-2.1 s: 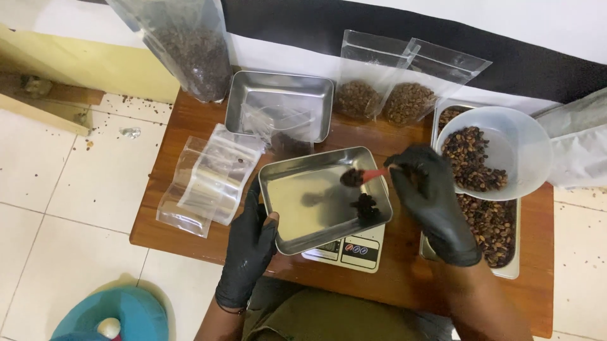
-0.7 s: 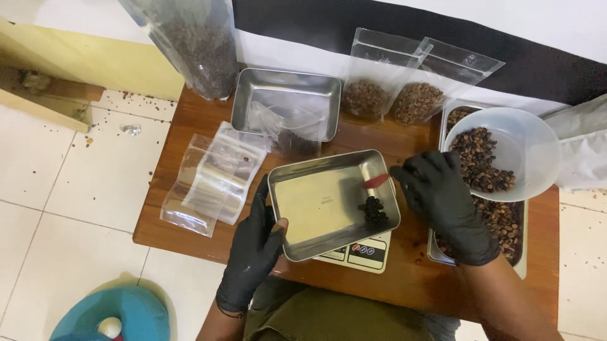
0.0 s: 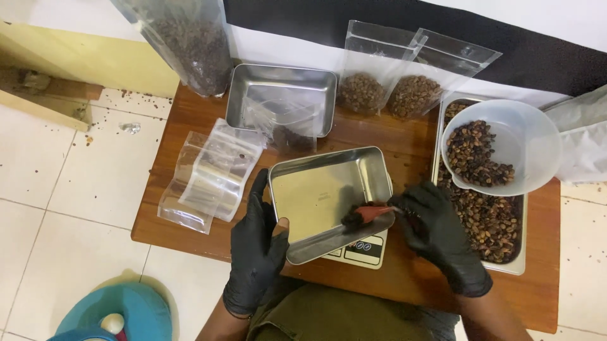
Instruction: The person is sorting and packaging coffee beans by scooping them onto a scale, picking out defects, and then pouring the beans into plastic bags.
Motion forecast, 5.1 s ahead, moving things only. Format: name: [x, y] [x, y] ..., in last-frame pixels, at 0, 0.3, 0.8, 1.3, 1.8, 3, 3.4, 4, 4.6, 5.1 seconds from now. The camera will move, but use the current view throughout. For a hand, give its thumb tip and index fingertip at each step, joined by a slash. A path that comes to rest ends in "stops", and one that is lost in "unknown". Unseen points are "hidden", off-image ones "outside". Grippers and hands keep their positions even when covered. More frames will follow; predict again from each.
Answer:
red plastic spoon: [368, 214] [355, 221] [351, 212] [337, 110] [329, 101] [387, 177] [386, 199] [372, 224] [368, 221] [358, 125]
left hand: [287, 218]/[263, 174] [294, 218]/[268, 171] [291, 196]/[285, 180] [289, 191]/[277, 169] [282, 204]/[281, 173] [287, 207]/[279, 168] [286, 209]/[276, 164] [291, 217]/[278, 168] [287, 210]/[278, 167] [279, 203]/[274, 169]
right hand: [397, 211]/[390, 203] [383, 223]/[378, 220] [372, 205]/[370, 206] [374, 101]/[368, 103] [376, 115]/[364, 109] [423, 191]/[414, 180] [417, 201]/[406, 195] [409, 232]/[393, 222] [396, 214]/[389, 217] [392, 111]/[386, 124]

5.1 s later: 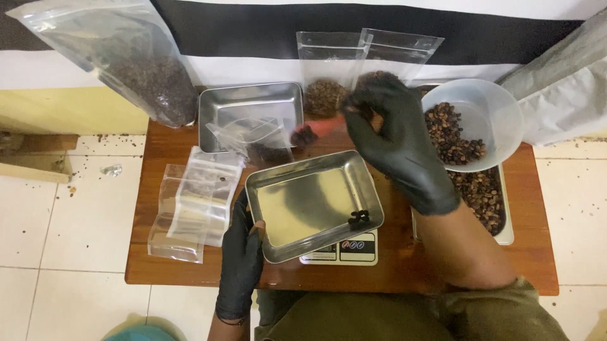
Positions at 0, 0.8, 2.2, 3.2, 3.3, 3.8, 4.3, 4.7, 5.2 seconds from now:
red plastic spoon: [318, 130] [350, 161] [344, 228] [303, 220] [306, 199] [250, 115] [349, 182] [358, 203] [364, 212]
left hand: [260, 218]/[252, 185] [263, 222]/[249, 185] [287, 233]/[256, 186] [265, 223]/[246, 180] [262, 223]/[244, 179] [255, 222]/[240, 184] [263, 223]/[244, 181] [275, 230]/[250, 180] [281, 229]/[253, 185]
right hand: [347, 110]/[344, 124] [381, 152]/[368, 144] [376, 227]/[367, 220] [329, 199]/[322, 205] [331, 180]/[323, 181] [295, 105]/[277, 103] [372, 169]/[355, 166] [379, 186]/[362, 187] [395, 197]/[376, 197]

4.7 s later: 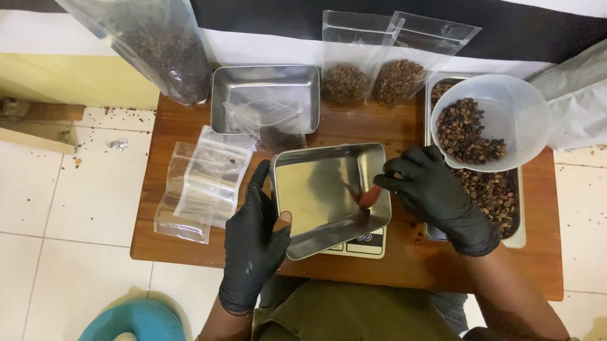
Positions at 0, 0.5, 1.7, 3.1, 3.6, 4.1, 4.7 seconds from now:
rectangular steel tray: [330, 199] [334, 204] [324, 199] [344, 192] stops
red plastic spoon: [370, 196] [376, 206] [309, 101] [506, 234] [450, 220] [471, 237] [412, 257]
small clear pouch of black beans: [272, 127] [272, 127] [272, 127] [272, 127] [247, 132] [244, 221] [364, 261]
left hand: [286, 217]/[264, 165] [294, 217]/[267, 170] [265, 207]/[265, 175] [254, 175]/[213, 149] [216, 126]/[209, 119] [204, 233]/[166, 230] [348, 286]/[342, 262]
right hand: [393, 180]/[376, 180] [409, 193]/[389, 191] [352, 80]/[343, 91] [519, 265]/[503, 271] [473, 223]/[470, 225] [477, 254]/[472, 240] [406, 290]/[418, 282]

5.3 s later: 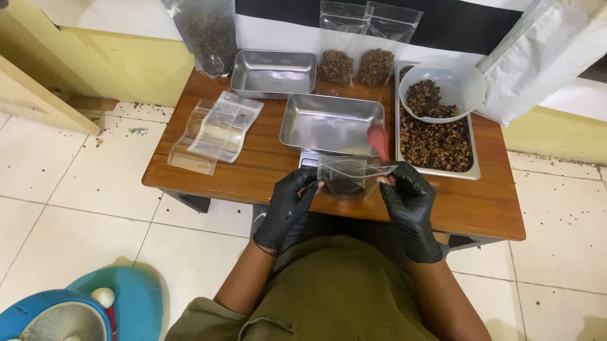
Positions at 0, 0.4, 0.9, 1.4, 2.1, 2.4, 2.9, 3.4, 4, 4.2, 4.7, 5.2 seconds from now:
red plastic spoon: [378, 141] [374, 147] [361, 156] [355, 170] [364, 157] [378, 144] [374, 158] [388, 133] [355, 169] [352, 173] [347, 173] [345, 174]
small clear pouch of black beans: [347, 177] [343, 181] [346, 183] [350, 192] [347, 181] [362, 173] [354, 173] [367, 190] [364, 209] [364, 216] [363, 212] [359, 212]
left hand: [320, 182]/[323, 174] [335, 191]/[330, 170] [336, 188]/[339, 175] [339, 189]/[341, 176] [320, 174]/[322, 173] [347, 176]/[342, 163] [334, 169]/[336, 166] [348, 184]/[349, 169] [350, 199]/[348, 187] [346, 204]/[350, 191] [356, 198]/[358, 195] [349, 203]/[344, 199]
right hand: [371, 176]/[385, 164] [366, 184]/[380, 173] [350, 187]/[361, 182] [353, 191]/[361, 190] [359, 183]/[370, 177] [375, 174]/[387, 168] [371, 181]/[381, 175] [397, 166]/[403, 163] [365, 200]/[381, 189] [369, 201]/[386, 188] [360, 200]/[376, 185] [358, 206]/[366, 189]

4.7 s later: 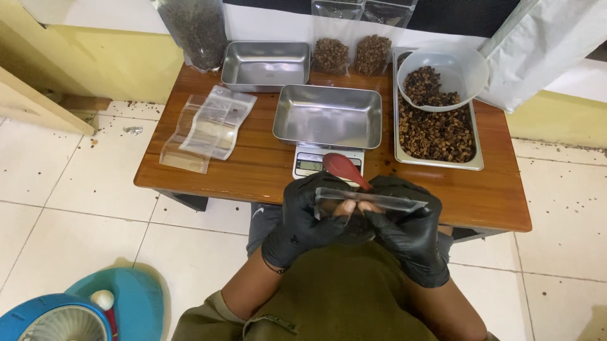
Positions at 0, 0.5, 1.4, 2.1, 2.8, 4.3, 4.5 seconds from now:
red plastic spoon: [343, 169] [340, 171] [341, 172] [359, 167] [400, 142] [451, 104] [460, 10]
small clear pouch of black beans: [360, 209] [357, 210] [352, 211] [361, 205] [389, 178] [416, 145] [414, 55]
left hand: [352, 196]/[353, 193] [345, 201]/[340, 197] [331, 198]/[333, 192] [281, 210]/[288, 208] [248, 204]/[237, 203] [242, 206]/[232, 204] [241, 203]/[231, 197]
right hand: [357, 197]/[374, 181] [355, 204]/[364, 185] [363, 223]/[370, 193] [397, 190]/[395, 180] [438, 171]/[417, 181] [499, 153]/[506, 145] [495, 51]/[473, 70]

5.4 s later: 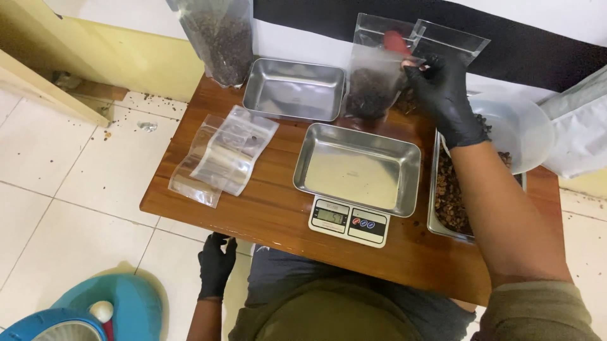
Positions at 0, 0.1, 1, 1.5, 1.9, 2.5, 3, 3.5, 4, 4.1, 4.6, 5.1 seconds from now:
rectangular steel tray: [358, 170] [358, 170] [358, 169] [364, 167] [364, 167] [365, 168] [386, 153] [388, 126] [376, 135] [377, 135] hidden hidden
red plastic spoon: [397, 45] [399, 44] [446, 14] [378, 9] [357, 4] [347, 29] [386, 5] outside outside outside [139, 29] [127, 34]
small clear pouch of black beans: [374, 85] [375, 85] [375, 75] [375, 75] [370, 76] [369, 79] [408, 50] [426, 70] [289, 73] [258, 73] [206, 82] [201, 90]
small clear pouch of brown beans: [377, 43] [377, 43] [377, 43] [377, 43] [367, 62] [368, 74] [406, 45] [413, 71] [287, 76] [259, 77] hidden hidden
left hand: [232, 240]/[227, 240] [222, 240]/[224, 242] [311, 195]/[316, 179] [318, 195]/[321, 189] [317, 196]/[322, 187] [317, 197]/[324, 189] [339, 180]/[343, 177] [348, 149]/[347, 143] [339, 154]/[350, 148] [339, 153]/[350, 148] unknown
right hand: [404, 62]/[402, 65] [407, 61]/[405, 60] [426, 60]/[439, 46] [377, 58]/[391, 31] [369, 58]/[369, 21] [367, 46]/[369, 42] outside outside [296, 10]/[287, 10] [242, 15]/[242, 25] [162, 33]/[173, 49] [156, 39]/[116, 38]

